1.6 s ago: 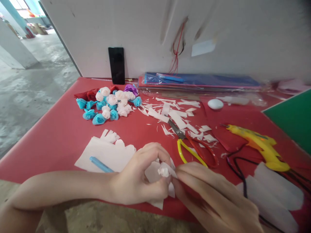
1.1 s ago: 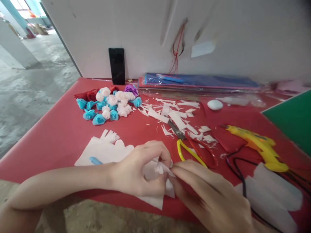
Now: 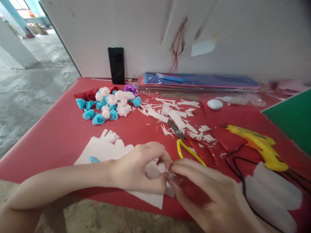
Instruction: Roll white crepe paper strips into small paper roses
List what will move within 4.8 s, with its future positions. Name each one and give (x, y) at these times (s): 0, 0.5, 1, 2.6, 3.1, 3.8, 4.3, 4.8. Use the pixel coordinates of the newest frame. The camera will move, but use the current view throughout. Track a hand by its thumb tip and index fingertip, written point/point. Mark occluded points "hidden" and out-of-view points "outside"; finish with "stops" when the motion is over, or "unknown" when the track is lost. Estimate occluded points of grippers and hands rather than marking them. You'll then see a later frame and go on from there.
white crepe paper rose: (163, 169) (162, 171) (164, 172) (177, 172) (176, 182) (181, 163) (180, 168) (178, 172)
left hand: (163, 174)/(166, 172) (165, 180)/(165, 175) (164, 178)/(166, 173) (179, 186)/(184, 168) (176, 171)/(176, 179) (174, 171)/(168, 164) (166, 163)/(164, 165) (165, 166)/(168, 167)
right hand: (179, 174)/(170, 175) (187, 180)/(168, 175) (182, 179)/(167, 173) (175, 171)/(171, 184) unknown

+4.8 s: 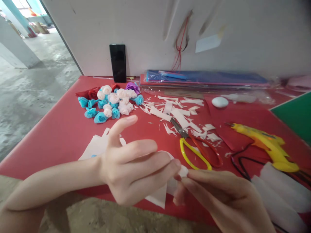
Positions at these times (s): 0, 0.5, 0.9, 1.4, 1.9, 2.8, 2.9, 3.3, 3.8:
left hand: (168, 165)/(172, 166) (168, 166)/(167, 166) (166, 162)/(172, 164) (170, 163)/(178, 165) (176, 173)/(175, 174) (170, 175)/(171, 178) (169, 170)/(171, 175) (174, 167)/(171, 168) (171, 172)/(174, 176)
right hand: (177, 181)/(178, 189) (177, 181)/(185, 203) (182, 180)/(187, 199) (180, 180)/(189, 209) (172, 181)/(178, 196) (173, 183)/(173, 192) (177, 181)/(177, 191) (183, 176)/(180, 193) (176, 175)/(174, 195)

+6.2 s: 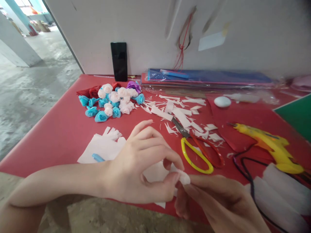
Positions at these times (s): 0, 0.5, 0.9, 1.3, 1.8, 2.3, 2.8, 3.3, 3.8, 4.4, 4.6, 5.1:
white crepe paper rose: (184, 178) (184, 179) (183, 175) (182, 172) (181, 175) (184, 173) (181, 171) (181, 173) stops
left hand: (175, 166)/(179, 169) (174, 167)/(180, 171) (172, 170)/(177, 173) (166, 179)/(160, 175) (168, 166)/(169, 171) (172, 171)/(176, 169) (173, 169)/(163, 173) (169, 170)/(169, 176) (168, 168)/(172, 171) (169, 166)/(172, 163) (168, 167)/(170, 171) (173, 171)/(165, 172)

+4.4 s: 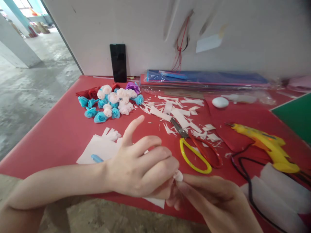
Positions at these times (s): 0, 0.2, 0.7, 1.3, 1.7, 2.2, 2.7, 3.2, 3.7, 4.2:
white crepe paper rose: (178, 175) (178, 175) (178, 174) (177, 172) (176, 171) (179, 168) hidden hidden hidden (171, 177)
left hand: (166, 166)/(170, 163) (166, 167)/(168, 171) (171, 171)/(163, 172) (166, 165)/(161, 168) (165, 163)/(159, 165) (166, 163)/(168, 165) (165, 166)/(168, 169) (167, 171)/(168, 170) (168, 172)/(169, 176) (168, 163)/(171, 171)
right hand: (169, 182)/(170, 201) (171, 176)/(171, 198) (167, 177)/(167, 197) (171, 176)/(175, 202) (170, 176)/(173, 202) (173, 174)/(182, 203) (174, 173)/(182, 199) (175, 177)/(180, 203) (168, 181)/(171, 205) (178, 173)/(169, 178)

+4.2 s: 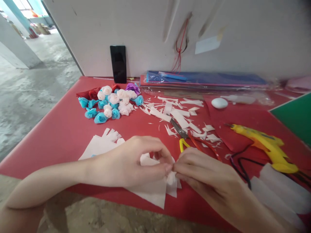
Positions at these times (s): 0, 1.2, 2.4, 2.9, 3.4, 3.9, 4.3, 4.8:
white crepe paper rose: (171, 177) (168, 191) hidden hidden hidden (172, 169) (174, 167) (173, 173)
left hand: (168, 163)/(171, 171) (168, 183)/(170, 187) (163, 187)/(164, 187) (163, 180)/(160, 179) (167, 180)/(178, 169) (172, 172)/(178, 169) (176, 170)/(188, 158) (174, 176)/(191, 163)
right hand: (178, 173)/(169, 178) (175, 177)/(170, 192) (171, 177)/(170, 193) (171, 175)/(170, 191) (172, 169)/(168, 181) (171, 168)/(174, 191) (173, 167)/(164, 178) (178, 172)/(164, 176)

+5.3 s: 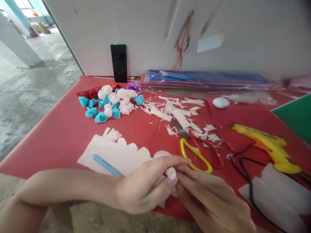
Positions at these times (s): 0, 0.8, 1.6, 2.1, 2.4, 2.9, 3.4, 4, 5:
white crepe paper rose: (171, 173) (177, 178) (183, 182) (181, 180) (181, 172) (179, 187) (177, 200) (175, 199) (180, 163)
left hand: (174, 176)/(194, 162) (175, 161)/(180, 180) (184, 168)/(174, 172) (186, 165)/(173, 174) (186, 162)/(172, 173) (181, 168)/(171, 183) (181, 188)/(170, 197) (180, 182)/(168, 194) (179, 168)/(184, 165)
right hand: (180, 181)/(170, 173) (180, 173)/(171, 182) (181, 179)/(182, 201) (180, 178)/(184, 200) (179, 173)/(182, 193) (178, 182)/(183, 200) (178, 192)/(179, 214) (179, 194)/(182, 213) (177, 169)/(181, 188)

